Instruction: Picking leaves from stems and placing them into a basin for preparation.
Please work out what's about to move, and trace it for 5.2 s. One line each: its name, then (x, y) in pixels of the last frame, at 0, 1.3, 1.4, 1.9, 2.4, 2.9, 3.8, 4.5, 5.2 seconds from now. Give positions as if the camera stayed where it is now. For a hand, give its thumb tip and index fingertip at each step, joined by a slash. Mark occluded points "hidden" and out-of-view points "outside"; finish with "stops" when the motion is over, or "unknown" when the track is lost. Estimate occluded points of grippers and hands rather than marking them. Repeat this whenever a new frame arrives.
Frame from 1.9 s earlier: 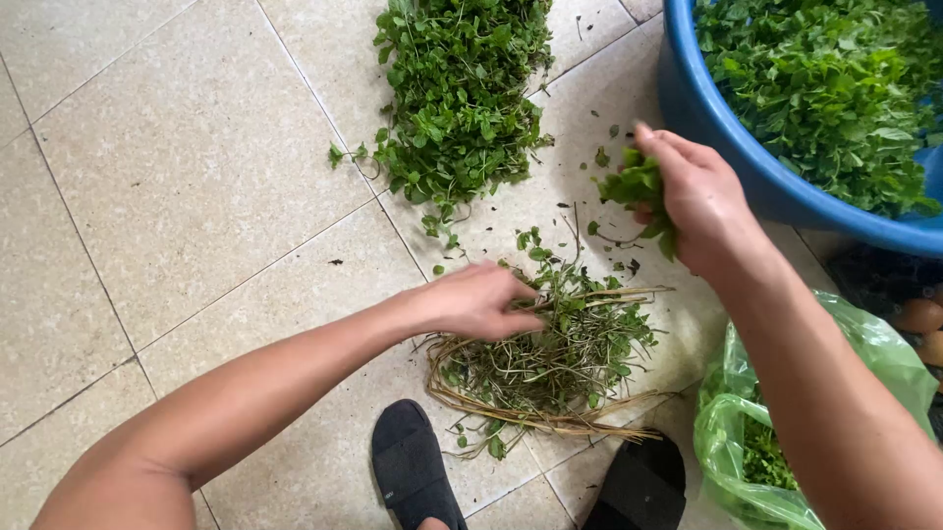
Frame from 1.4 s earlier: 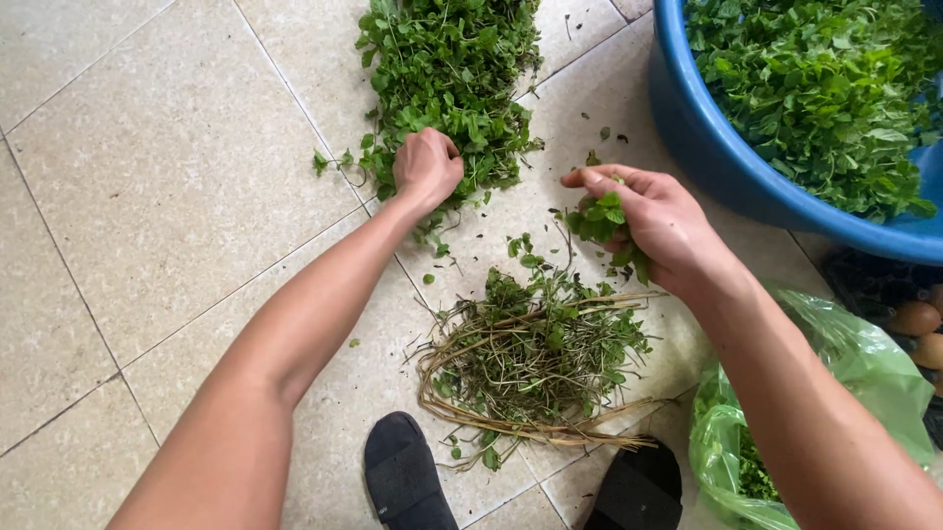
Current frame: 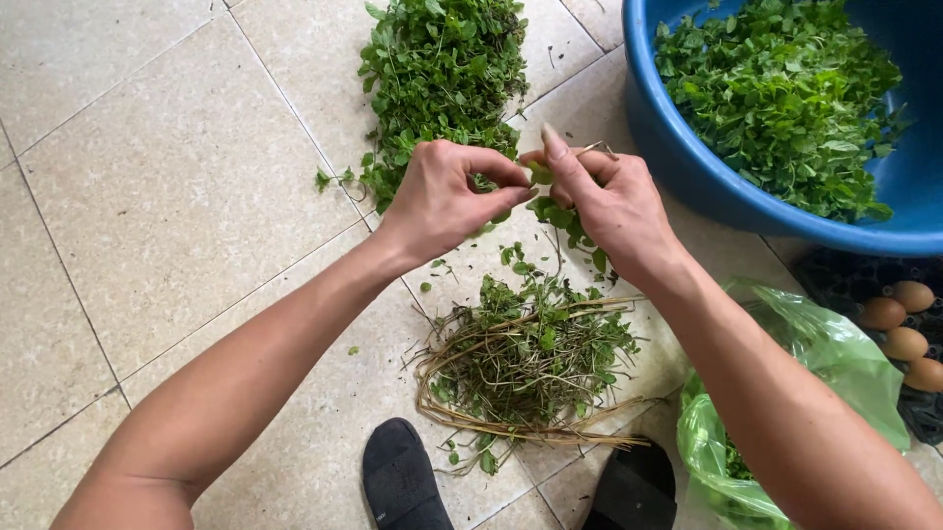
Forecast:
handful of picked green leaves: (572, 221) (556, 198) (558, 198) (564, 197) (579, 194) (555, 203) (597, 194) (554, 223) (577, 206)
herb sprig with pale stem: (542, 171) (509, 169) (515, 169) (522, 164) (498, 131) (502, 128) (501, 315) hidden hidden
herb sprig with long curved pale stem: hidden hidden hidden hidden hidden hidden (392, 243) (478, 183) (503, 176)
left hand: (523, 190)/(526, 181) (506, 151)/(508, 159) (507, 149)/(510, 156) (515, 153)/(517, 155) (507, 135)/(499, 126) (511, 140)/(506, 134) (497, 322)/(501, 302) (486, 179)/(482, 173) (503, 147)/(499, 140)
right hand: (549, 145)/(529, 165) (510, 194)/(518, 173) (521, 185)/(522, 178) (528, 178)/(524, 180) (579, 129)/(571, 175) (533, 165)/(533, 168) (592, 134)/(581, 167) (518, 200)/(524, 193) (574, 159)/(567, 171)

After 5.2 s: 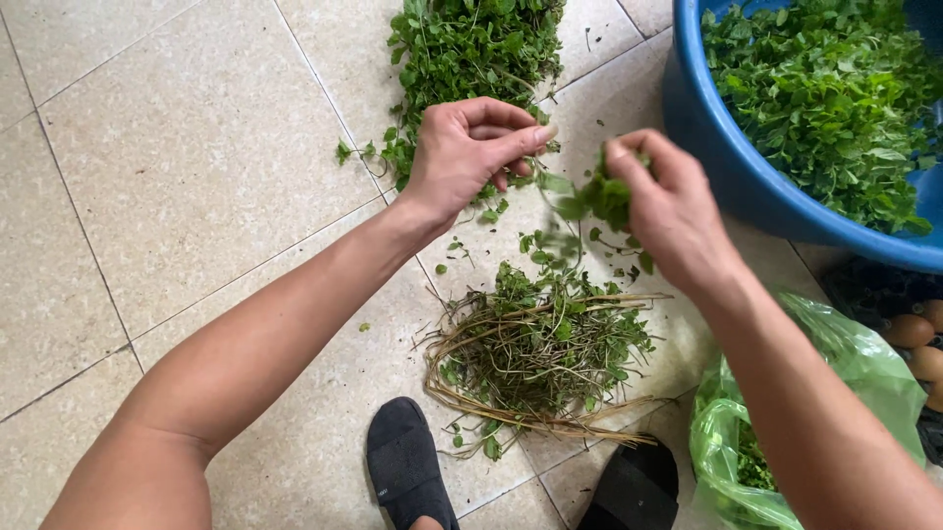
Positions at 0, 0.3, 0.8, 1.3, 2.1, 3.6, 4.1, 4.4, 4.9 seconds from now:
handful of picked green leaves: (609, 200) (588, 214) (597, 217) (585, 222) (594, 223) (610, 194) (599, 194) (578, 212) (628, 197)
herb sprig with long curved pale stem: (542, 162) (544, 159) (551, 153) (548, 166) (557, 162) (514, 103) (519, 131) (459, 146) hidden
left hand: (538, 133)/(534, 125) (542, 127)/(535, 112) (540, 115)/(546, 101) (542, 121)/(554, 110) (553, 122)/(572, 99) (559, 121)/(568, 95) (566, 162)/(578, 143) (511, 154)/(520, 137) (489, 165)/(492, 175)
right hand: (611, 151)/(601, 163) (563, 172)/(553, 157) (590, 146)/(582, 177) (566, 188)/(549, 192) (577, 181)/(555, 176) (604, 137)/(592, 159) (592, 149)/(588, 162) (564, 187)/(562, 193) (627, 149)/(611, 170)

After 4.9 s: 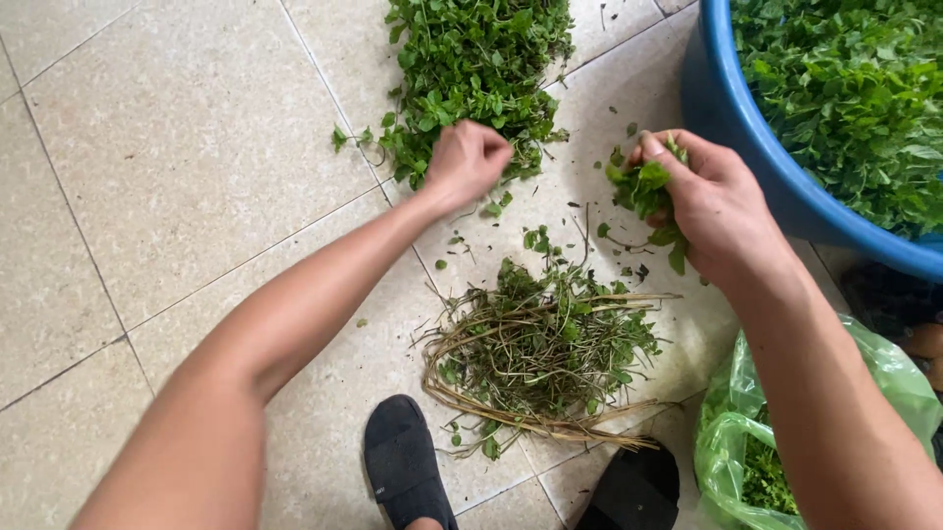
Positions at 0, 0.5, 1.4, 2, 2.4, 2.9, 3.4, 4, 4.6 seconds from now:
handful of picked green leaves: (648, 191) (644, 212) (594, 161) (658, 145) (603, 185) (608, 179) (635, 179) (634, 183) (616, 208)
leafy herb sprig: hidden (497, 108) (526, 106) (538, 170) (568, 131) (587, 122) (578, 124) (583, 146) (571, 99)
left hand: (499, 153)/(503, 164) (486, 96)/(485, 103) (513, 55)/(520, 73) (538, 194)/(538, 184) (575, 95)/(579, 115) (581, 86)/(569, 121) (583, 87)/(575, 88) (580, 86)/(573, 94) (559, 82)/(561, 86)
right hand: (649, 140)/(631, 162) (640, 156)/(622, 175) (561, 140)/(557, 104) (658, 79)/(642, 73) (573, 166)/(568, 170) (596, 131)/(586, 123) (640, 101)/(620, 147) (630, 112)/(611, 150) (606, 144)/(585, 168)

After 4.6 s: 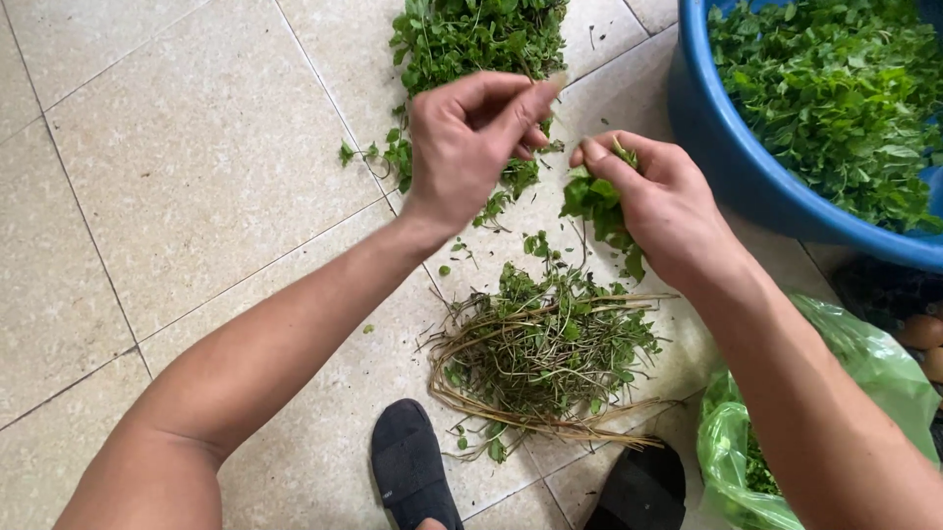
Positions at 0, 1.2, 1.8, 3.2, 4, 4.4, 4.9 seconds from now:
handful of picked green leaves: (600, 206) (614, 221) (624, 221) (613, 222) (639, 181) (610, 176) (600, 215)
small herb sprig: hidden (528, 168) (552, 158) hidden hidden hidden hidden
short thin herb sprig: hidden hidden hidden hidden (554, 125) (551, 132) (555, 145)
left hand: (539, 91)/(542, 95) (533, 161)/(530, 161) (550, 168)/(553, 176) (478, 209)/(498, 197) (526, 116)/(522, 122) (543, 123)/(540, 127) (555, 124)/(562, 122)
right hand: (587, 147)/(570, 170) (600, 162)/(575, 167) (604, 167)/(581, 181) (599, 167)/(588, 193) (612, 142)/(610, 117) (576, 167)/(571, 129) (571, 174)/(558, 190)

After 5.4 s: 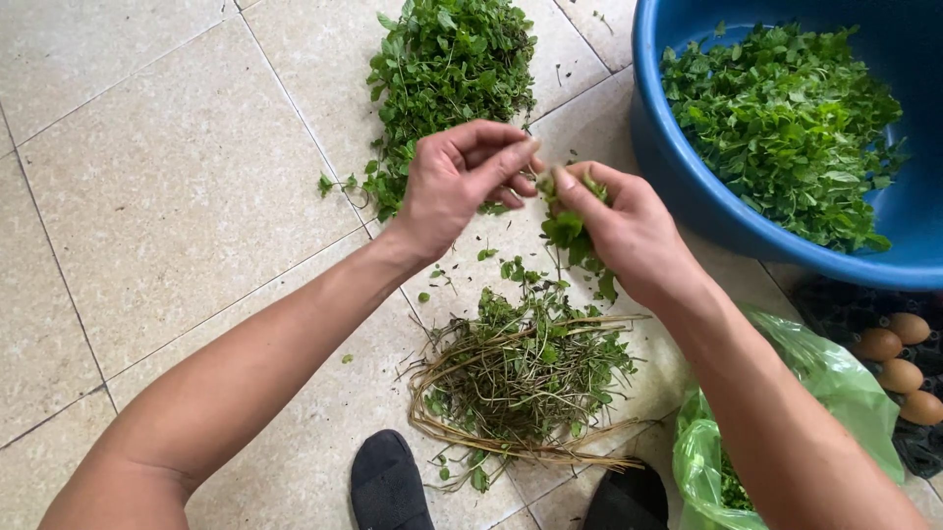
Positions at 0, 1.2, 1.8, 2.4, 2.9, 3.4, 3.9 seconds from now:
handful of picked green leaves: (572, 225) (627, 221) (618, 236) (608, 237) (591, 236) (605, 209) (828, 127)
herb sprig with long brown stem: hidden hidden hidden (463, 196) (508, 209) (579, 202) (749, 122)
left hand: (525, 153)/(535, 145) (485, 266)/(491, 259) (417, 194)/(431, 185) (448, 195)/(450, 192) (490, 179)/(492, 178) (573, 198)/(582, 192) (760, 118)/(754, 117)
right hand: (558, 179)/(543, 190) (624, 169)/(610, 183) (614, 186)/(601, 201) (606, 182)/(581, 206) (574, 172)/(561, 197) (628, 130)/(566, 165) (772, 116)/(758, 137)

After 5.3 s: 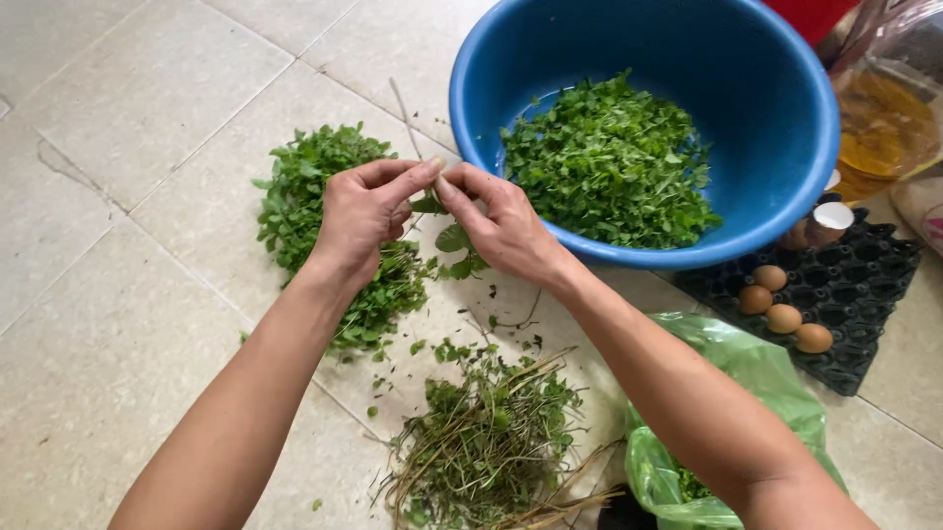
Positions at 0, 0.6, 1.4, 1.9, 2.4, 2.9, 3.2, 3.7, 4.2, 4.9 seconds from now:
herb sprig with long brown stem: (430, 180) (417, 205) (419, 204) (422, 206) (419, 198) (408, 202) (399, 200) (407, 209) (406, 199) (397, 180)
left hand: (421, 167)/(427, 172) (417, 194)/(413, 185) (414, 184)/(417, 194) (424, 193)/(424, 208) (418, 189)/(429, 198) (405, 182)/(412, 185) (398, 178)/(406, 178) (405, 211)/(416, 177) (412, 190)/(399, 189) (377, 157)/(378, 151)
right hand: (440, 188)/(437, 195) (471, 150)/(463, 147) (430, 214)/(434, 230) (435, 227)/(432, 232) (435, 216)/(420, 227) (503, 171)/(488, 177) (440, 220)/(424, 209) (427, 235)/(432, 237) (441, 207)/(429, 201) (481, 166)/(469, 181)

